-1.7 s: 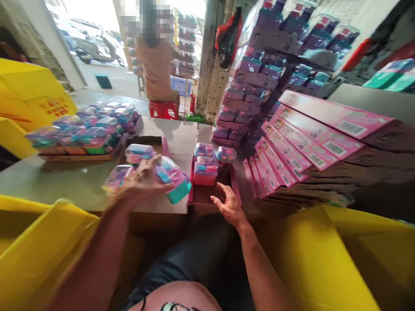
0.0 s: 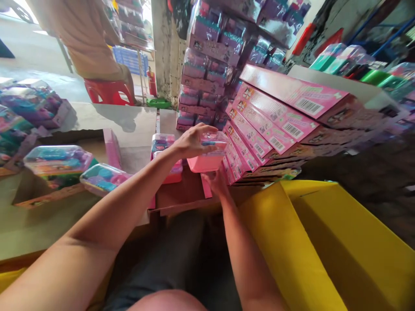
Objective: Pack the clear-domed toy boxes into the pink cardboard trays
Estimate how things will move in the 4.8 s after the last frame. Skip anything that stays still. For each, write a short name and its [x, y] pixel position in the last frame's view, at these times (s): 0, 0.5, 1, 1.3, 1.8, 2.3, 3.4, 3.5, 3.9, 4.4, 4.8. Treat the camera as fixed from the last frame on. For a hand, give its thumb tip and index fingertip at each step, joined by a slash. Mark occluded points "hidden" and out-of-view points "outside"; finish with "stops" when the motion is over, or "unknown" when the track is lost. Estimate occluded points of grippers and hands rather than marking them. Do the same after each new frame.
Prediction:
pink toy box with clear dome: [207, 152] [199, 163] [197, 166] [195, 164] [193, 165] [195, 160] stops
green toy box with clear dome: [104, 179] [104, 179] [104, 179] [104, 179] [104, 179] [111, 189] [193, 187] [190, 189] [186, 185] [184, 184] [170, 186]
left hand: [217, 149]/[217, 132] [200, 164]/[206, 149] [191, 171]/[198, 148] [184, 173]/[187, 156] [185, 169]/[193, 148] [125, 178]/[116, 162] [194, 193]/[203, 174] [200, 193]/[208, 178] [186, 192]/[195, 172] [159, 195]/[157, 176] [159, 197]/[156, 178]
right hand: [204, 175]/[210, 167] [210, 175]/[208, 173] [197, 156]/[209, 148] [187, 164]/[206, 151] [187, 164]/[200, 151] [135, 192]/[152, 164] [187, 194]/[193, 173] [188, 184]/[190, 177] [196, 194]/[199, 177] [191, 194]/[196, 174] [176, 194]/[192, 167]

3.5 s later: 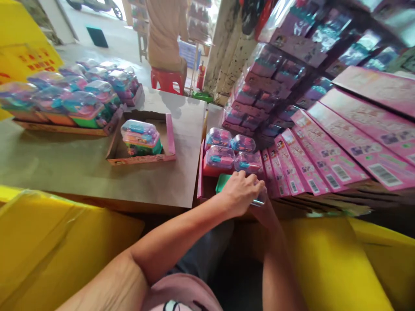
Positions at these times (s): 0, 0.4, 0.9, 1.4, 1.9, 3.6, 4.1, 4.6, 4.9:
green toy box with clear dome: [241, 189] [239, 185] [232, 182] [222, 181] [220, 179] [213, 177] stops
green toy box with clear dome: [141, 138] [141, 138] [141, 138] [141, 138] [141, 138] [220, 134] [312, 227] [259, 181] [252, 184]
left hand: [247, 196]/[259, 184] [235, 191]/[250, 174] [201, 184]/[202, 166] [200, 186]/[201, 167] [200, 185]/[199, 166] [228, 138]/[195, 100] [303, 255]/[304, 196] [263, 191]/[269, 155] [249, 191]/[258, 168]
right hand: [234, 183]/[235, 176] [239, 196]/[243, 178] [234, 194]/[240, 175] [223, 190]/[239, 167] [229, 182]/[234, 171] [230, 186]/[275, 155] unknown

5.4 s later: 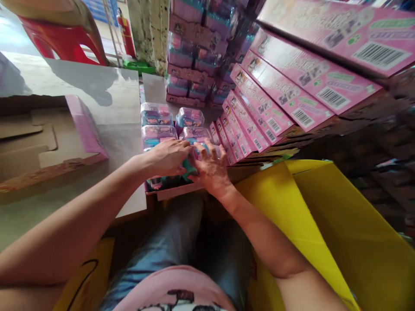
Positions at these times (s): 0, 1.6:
left hand: [184, 169]/[190, 154] [173, 122]/[169, 111]
right hand: [189, 174]/[186, 159] [177, 121]/[183, 111]

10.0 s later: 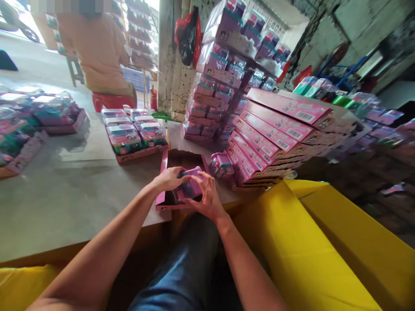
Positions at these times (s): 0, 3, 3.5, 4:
pink cardboard tray: [184, 177] [187, 190] [185, 195] [179, 196]
purple toy box with clear dome: [190, 184] [181, 159] [180, 160] [175, 157]
purple toy box with clear dome: [221, 165] [210, 155] [213, 158] [216, 161]
left hand: [192, 175]/[187, 172] [172, 168]/[161, 150] [165, 169]/[167, 161] unknown
right hand: [184, 197]/[193, 174] [215, 156]/[215, 147] [196, 162]/[194, 156] [187, 170]/[182, 160]

